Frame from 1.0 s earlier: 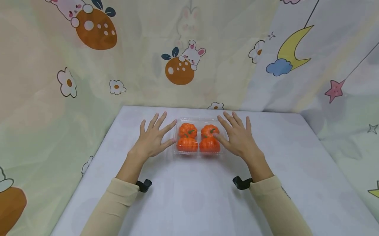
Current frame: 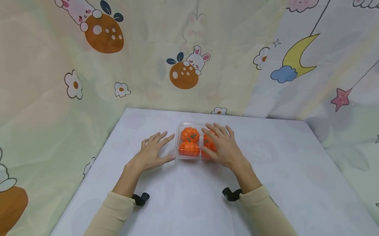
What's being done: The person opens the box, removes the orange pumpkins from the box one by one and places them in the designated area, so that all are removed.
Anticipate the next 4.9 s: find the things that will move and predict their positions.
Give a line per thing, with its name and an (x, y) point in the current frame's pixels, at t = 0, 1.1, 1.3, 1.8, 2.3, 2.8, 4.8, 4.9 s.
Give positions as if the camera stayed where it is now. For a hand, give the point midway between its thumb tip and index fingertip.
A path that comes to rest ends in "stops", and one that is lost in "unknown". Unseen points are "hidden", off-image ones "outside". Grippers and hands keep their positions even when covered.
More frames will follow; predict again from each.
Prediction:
left hand: (176, 146) (174, 161) stops
right hand: (203, 139) (183, 152) (182, 155) (181, 159) (181, 160) (180, 159) (180, 145) (182, 144)

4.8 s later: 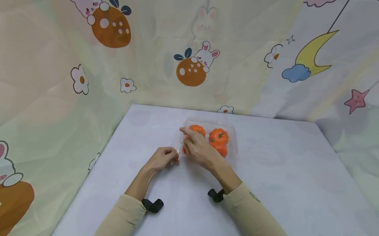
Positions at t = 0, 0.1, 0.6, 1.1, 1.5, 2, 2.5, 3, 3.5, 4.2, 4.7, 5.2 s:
right hand: (186, 145) (189, 143) (200, 147) (220, 150) (228, 150) (231, 151) (236, 144) (243, 125) (244, 119) (238, 120) (238, 124) (235, 128)

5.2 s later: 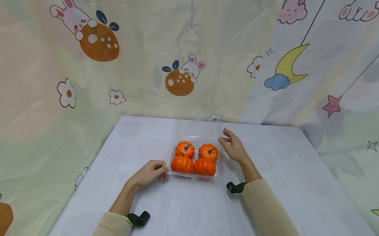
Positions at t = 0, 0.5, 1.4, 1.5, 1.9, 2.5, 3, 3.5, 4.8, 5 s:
small orange pumpkin: (205, 167) (205, 167) (205, 167) (205, 167) (205, 167) (205, 166) (205, 163) (205, 158) (228, 139) (233, 138)
right hand: (223, 134) (221, 137) (209, 153) (209, 155) (207, 160) (206, 165) (207, 161) (209, 160) (231, 141) (236, 140)

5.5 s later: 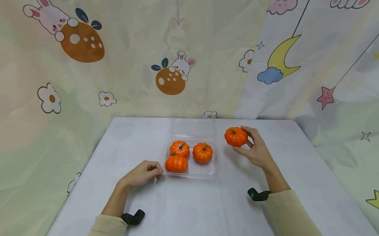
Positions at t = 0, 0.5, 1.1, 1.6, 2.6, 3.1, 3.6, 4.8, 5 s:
small orange pumpkin: (236, 137) (240, 140) (242, 138) (243, 140) stops
right hand: (239, 139) (244, 142) (247, 140) (247, 141) (241, 138) (232, 140) (221, 144) (205, 154) (203, 154)

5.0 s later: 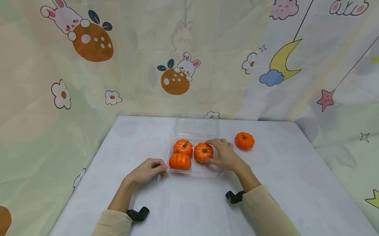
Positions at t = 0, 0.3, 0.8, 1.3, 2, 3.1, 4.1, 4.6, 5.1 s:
small orange pumpkin: (204, 153) (204, 153) (206, 153) (207, 150) (215, 144) (248, 129) (267, 132) (270, 137) (271, 141)
right hand: (207, 153) (206, 154) (205, 155) (207, 153) (215, 146) (251, 130) (271, 133) (275, 136) (277, 139)

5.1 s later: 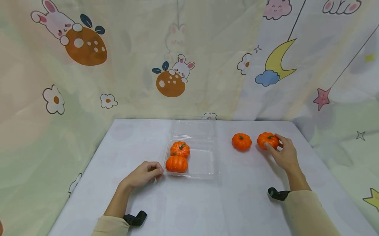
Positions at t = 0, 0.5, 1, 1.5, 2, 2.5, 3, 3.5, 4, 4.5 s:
right hand: (274, 140) (272, 142) (272, 143) (274, 139) (263, 134) (241, 136) (222, 138) (205, 143) (190, 151) (186, 154)

